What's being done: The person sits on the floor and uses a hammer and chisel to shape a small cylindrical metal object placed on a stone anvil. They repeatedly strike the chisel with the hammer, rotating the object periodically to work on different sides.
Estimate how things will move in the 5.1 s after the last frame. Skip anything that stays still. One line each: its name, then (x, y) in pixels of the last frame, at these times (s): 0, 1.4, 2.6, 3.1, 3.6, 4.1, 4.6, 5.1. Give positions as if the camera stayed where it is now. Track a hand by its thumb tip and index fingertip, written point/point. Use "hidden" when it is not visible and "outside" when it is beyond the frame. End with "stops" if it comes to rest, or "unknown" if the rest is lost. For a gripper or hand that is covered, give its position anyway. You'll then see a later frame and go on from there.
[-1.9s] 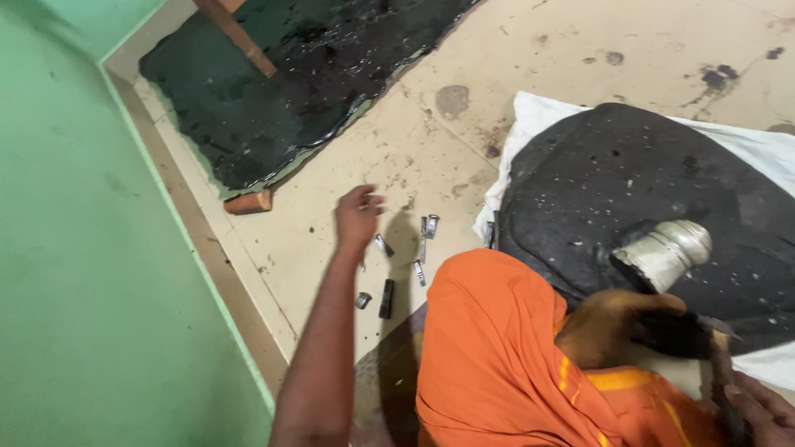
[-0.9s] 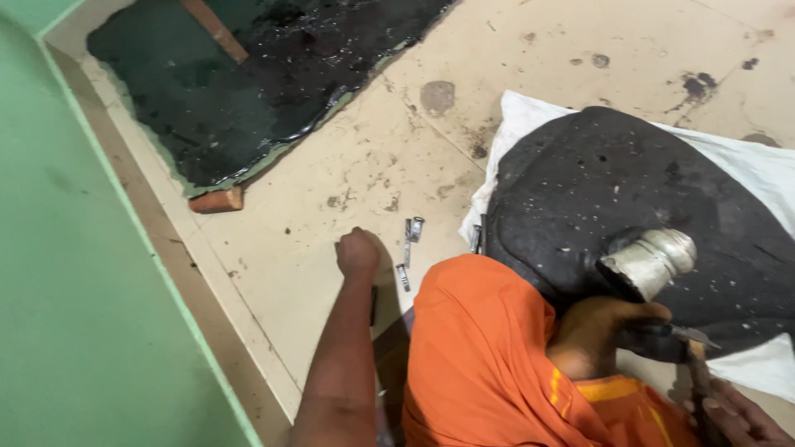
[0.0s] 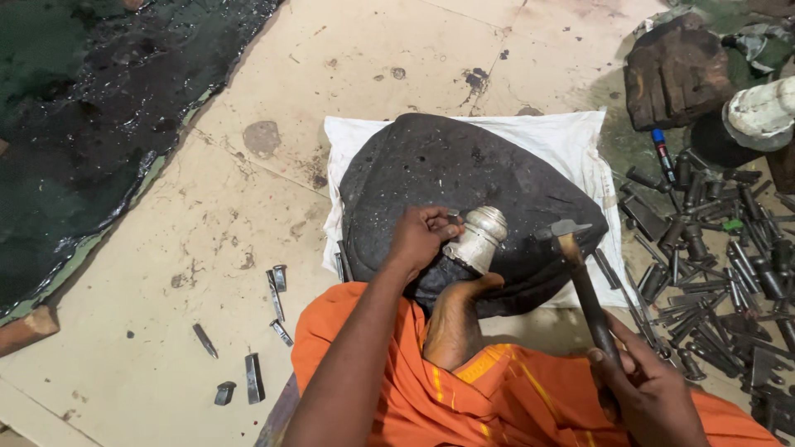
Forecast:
wooden-handled hammer: (586, 296) (568, 212) (527, 292) (538, 274) (502, 294) (562, 302) (566, 293) (566, 306)
small steel chisel: (452, 220) (456, 242) (460, 241) (459, 243) (454, 241) (421, 224) (451, 240) (457, 249)
left hand: (456, 229)/(458, 219) (453, 237)/(461, 236) (449, 242)/(456, 233) (445, 243)/(454, 232) (443, 245)/(452, 235) (419, 232)/(424, 215) (440, 242)/(444, 230) (444, 251)/(452, 238)
right hand: (594, 347)/(601, 318) (588, 283)/(590, 247) (557, 345)/(562, 301) (555, 345)/(562, 310) (537, 360)/(540, 332) (555, 364)/(572, 337) (564, 357)/(575, 315) (561, 358)/(575, 322)

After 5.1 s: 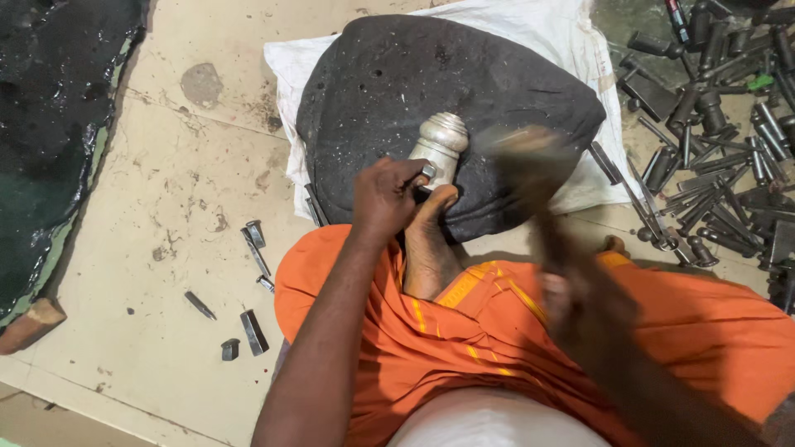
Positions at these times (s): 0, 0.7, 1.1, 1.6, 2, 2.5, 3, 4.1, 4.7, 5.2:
wooden-handled hammer: (547, 217) (493, 229) (516, 224) (510, 229) (556, 227) (559, 216) (509, 234) (503, 245) (527, 244) (532, 234)
small steel chisel: (425, 174) (427, 189) (440, 179) (447, 183) (433, 169) (447, 177) (456, 179) hidden (463, 184) (412, 140)
left hand: (421, 178)/(426, 162) (435, 186)/(434, 168) (431, 184)/(440, 168) (433, 187)/(443, 173) (428, 177)/(430, 162) (434, 187)/(441, 168) (460, 192)/(452, 174) (458, 192)/(451, 178) (450, 193)/(452, 181) (400, 160)/(411, 145)
right hand: (545, 273)/(557, 234) (531, 285)/(537, 253) (527, 282)/(536, 251) (526, 284)/(538, 252) (551, 291)/(563, 256) (559, 291)/(573, 253) (533, 293)/(543, 263) (512, 302)/(525, 266) (518, 297)/(529, 265) (531, 287)/(540, 253)

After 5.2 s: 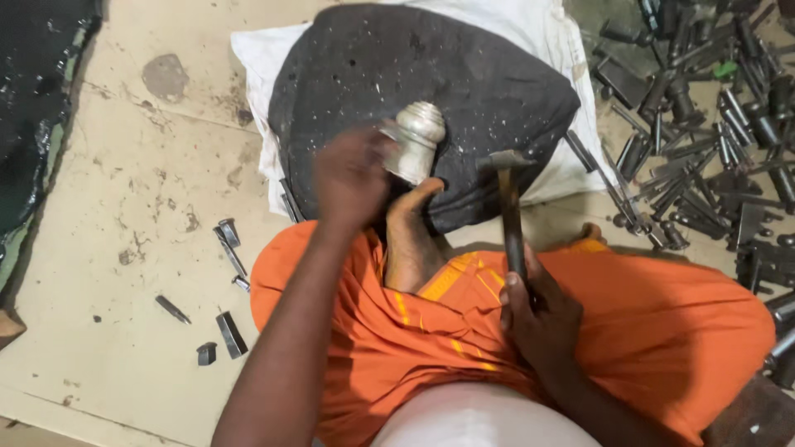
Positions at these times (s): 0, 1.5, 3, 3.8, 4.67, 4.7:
wooden-handled hammer: (512, 223) (524, 90) (479, 57) (472, 9) (458, 143) (464, 137)
small steel chisel: (389, 132) (418, 138) (426, 133) stops
left hand: (377, 152)/(387, 136) (423, 142)/(424, 138) (429, 135)/(433, 131) (425, 139)/(430, 134) stops
right hand: (512, 277)/(520, 243) (554, 171)/(563, 109) (530, 111)/(533, 44) (532, 93)/(519, 24) (514, 187)/(509, 135) (512, 192)/(505, 140)

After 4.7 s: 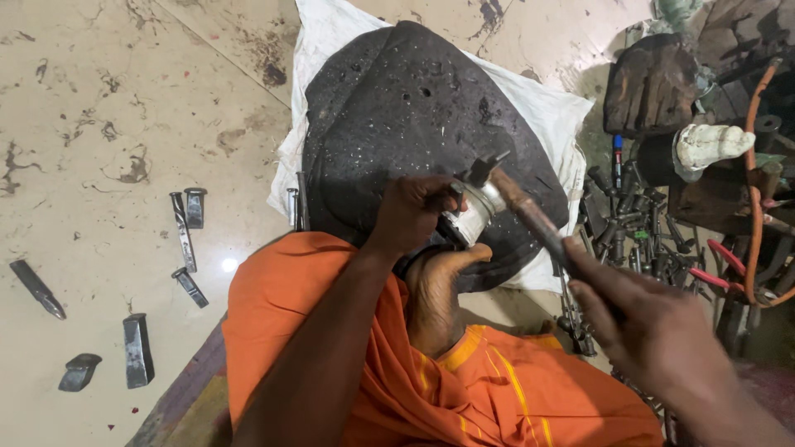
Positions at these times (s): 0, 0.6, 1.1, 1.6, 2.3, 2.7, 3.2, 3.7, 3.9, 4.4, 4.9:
wooden-handled hammer: (537, 223) (634, 245) (547, 255) (610, 313) (548, 303) (532, 280) (521, 275) (569, 293) (521, 279) (497, 314) (487, 303)
small steel chisel: (456, 191) (459, 195) (466, 206) (444, 174) (436, 188) (439, 194) (444, 200) (453, 203) (455, 205) (397, 132) (470, 166)
silver domed cylindrical workpiece: (473, 211) (473, 211) (473, 211) (473, 211) (473, 211) (473, 211) (473, 211) (473, 211) (473, 211) (473, 211) (463, 197)
left hand: (453, 197)/(465, 192) (458, 202)/(469, 195) (467, 206)/(471, 195) (450, 187)/(457, 180) (434, 195)/(445, 185) (434, 194)/(446, 185) (440, 199)/(450, 188) (448, 205)/(457, 194) (450, 207)/(458, 195) (417, 145)/(421, 137) (473, 171)/(472, 169)
right hand: (574, 294)/(579, 245) (600, 319)/(606, 281) (576, 329)/(586, 290) (581, 374)/(624, 338) (536, 361)/(558, 322) (539, 317)/(543, 286) (521, 325)/(541, 287) (533, 333)/(558, 303) (511, 331)/(534, 300) (501, 322)/(494, 302) (479, 313)/(476, 291)

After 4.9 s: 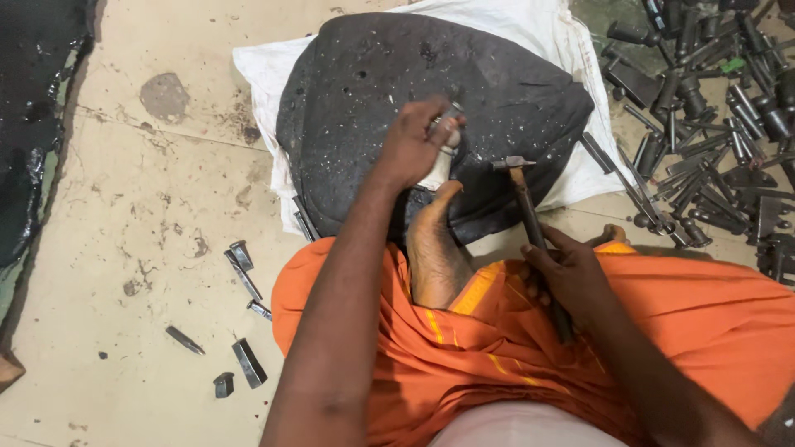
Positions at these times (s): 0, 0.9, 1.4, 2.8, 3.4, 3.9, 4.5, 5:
wooden-handled hammer: (535, 236) (541, 235) (555, 229) (586, 149) (515, 200) (605, 186) (584, 191) (559, 204)
small steel chisel: (450, 114) (433, 99) (380, 157) (441, 152) (446, 156) (418, 147) (430, 162) (422, 155)
left hand: (454, 118)/(454, 116) (439, 106)/(448, 107) (394, 165)/(390, 151) (437, 154)/(439, 140) (447, 157)/(448, 147) (417, 154)/(418, 145) (427, 162)/(429, 155) (412, 154)/(421, 147)
right hand: (526, 249)/(523, 228) (531, 250)/(525, 236) (553, 248)/(544, 243) (596, 241)/(601, 188) (556, 269)/(552, 227) (587, 258)/(619, 206) (592, 272)/(612, 219) (566, 267)/(581, 226)

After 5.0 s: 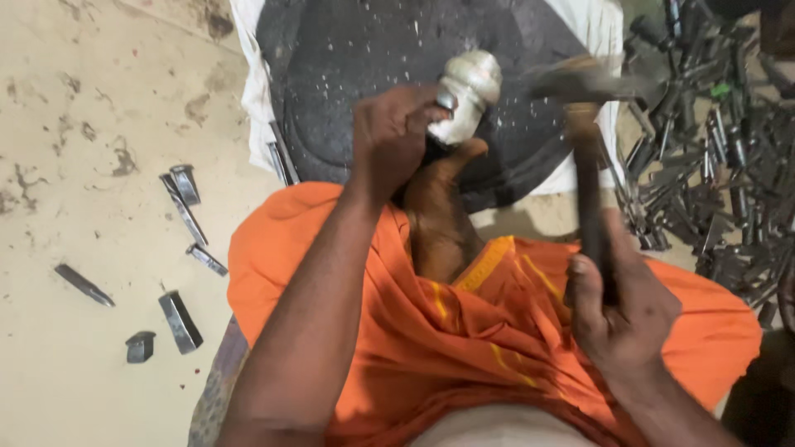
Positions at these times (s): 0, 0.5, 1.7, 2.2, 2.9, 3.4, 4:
wooden-handled hammer: (589, 186) (599, 196) (535, 201) (585, 192) (546, 225) (602, 210) (574, 205)
small steel chisel: (443, 103) (449, 116) (462, 123) (475, 128) (483, 134) (438, 86) (468, 121)
left hand: (433, 99)/(444, 93) (440, 112)/(449, 101) (478, 130)/(461, 111) (492, 148)/(471, 120) (483, 152)/(474, 134) (441, 97)/(445, 83) (472, 127)/(467, 110)
right hand: (580, 254)/(609, 213) (596, 270)/(626, 229) (551, 252)/(567, 222) (570, 247)/(593, 209) (551, 280)/(557, 248) (574, 274)/(603, 237) (567, 273)/(585, 237)

